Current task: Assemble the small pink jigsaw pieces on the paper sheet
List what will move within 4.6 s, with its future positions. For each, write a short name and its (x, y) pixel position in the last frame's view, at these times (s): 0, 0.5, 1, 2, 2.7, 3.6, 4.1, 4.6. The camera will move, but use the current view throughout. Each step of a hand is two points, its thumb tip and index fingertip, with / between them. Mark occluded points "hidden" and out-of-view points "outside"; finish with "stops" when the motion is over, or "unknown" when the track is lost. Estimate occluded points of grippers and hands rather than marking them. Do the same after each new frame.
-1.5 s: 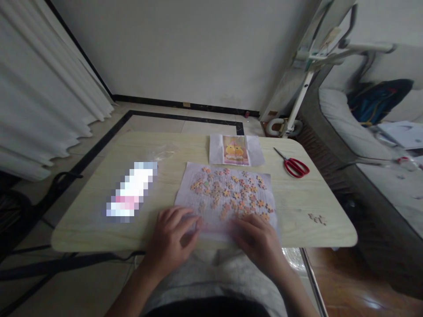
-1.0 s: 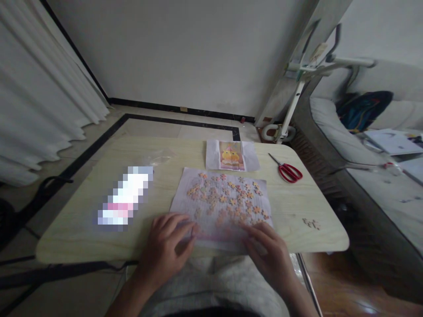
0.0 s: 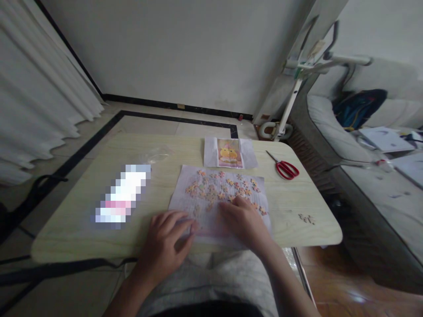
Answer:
small pink jigsaw piece: hidden (232, 210) (282, 218) hidden hidden hidden hidden hidden
right hand: (224, 212)/(222, 215) (237, 210)/(234, 211) (285, 220)/(283, 217) (257, 194)/(254, 189) (258, 197)/(254, 191) (259, 231)/(254, 223) (272, 240)/(269, 234) (269, 226)/(265, 219)

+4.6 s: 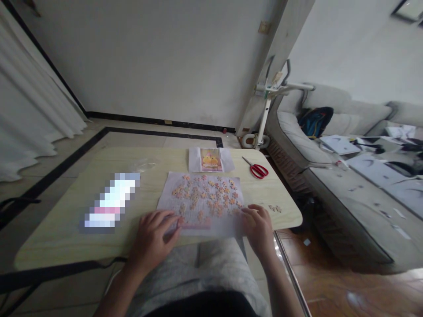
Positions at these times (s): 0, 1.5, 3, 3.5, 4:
small pink jigsaw piece: hidden hidden hidden (180, 194) (189, 211)
left hand: (178, 227)/(181, 220) (178, 225)/(180, 220) (179, 195)/(181, 194) (179, 197)/(180, 196) (185, 213)/(185, 210)

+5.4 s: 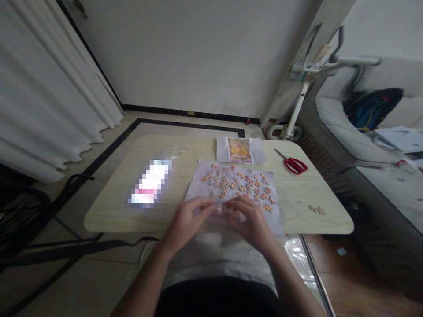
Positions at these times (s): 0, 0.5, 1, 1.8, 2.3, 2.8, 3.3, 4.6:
right hand: (226, 214)/(223, 208) (239, 205)/(237, 200) (238, 208)/(234, 205) (223, 203)/(220, 203) (224, 203)/(220, 206) (229, 203)/(224, 206) (226, 202)/(224, 205) (234, 198)/(225, 197)

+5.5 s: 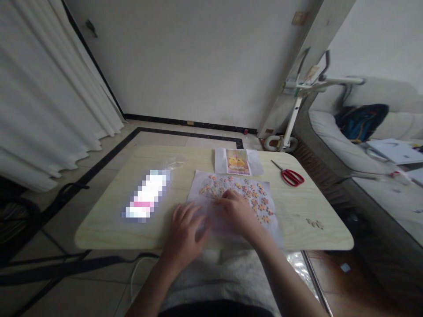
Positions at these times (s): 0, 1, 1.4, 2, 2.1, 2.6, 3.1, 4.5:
right hand: (222, 207)/(213, 205) (235, 213)/(231, 211) (223, 214)/(224, 221) (223, 215)/(221, 217) (223, 215)/(221, 217) (227, 218)/(228, 220) (217, 225)/(213, 225) (225, 229)/(221, 233)

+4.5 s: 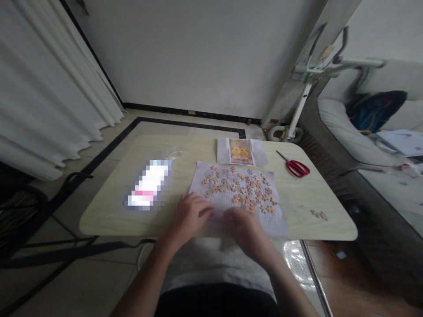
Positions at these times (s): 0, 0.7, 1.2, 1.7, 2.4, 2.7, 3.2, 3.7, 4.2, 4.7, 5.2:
left hand: (211, 210)/(214, 212) (215, 211)/(216, 214) (214, 212)/(214, 213) (204, 206)/(208, 201) (211, 219)/(211, 215) (212, 219)/(211, 215) (211, 219)/(210, 209) (211, 218)/(211, 213) (211, 219)/(215, 215) (212, 220)/(215, 215) (210, 219)/(212, 215)
right hand: (229, 219)/(225, 223) (228, 230)/(218, 226) (233, 232)/(215, 222) (227, 227)/(217, 226) (219, 212)/(217, 215) (219, 212)/(217, 216) (215, 207)/(215, 211) (216, 209)/(216, 211) (236, 213)/(233, 215) (236, 224)/(230, 226) (254, 222)/(249, 219)

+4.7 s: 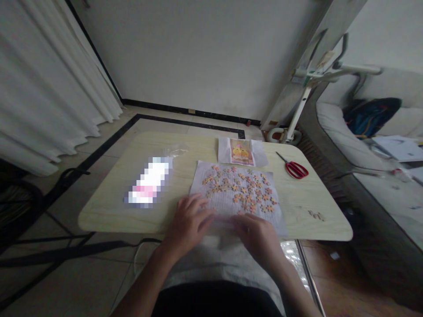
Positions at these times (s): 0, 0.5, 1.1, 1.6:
left hand: (212, 218)/(215, 214) (210, 217)/(212, 213) (211, 218)/(211, 214) (201, 207)/(203, 202)
right hand: (236, 223)/(230, 225) (254, 220)/(249, 218) (247, 224)/(244, 223) (247, 221)/(246, 222)

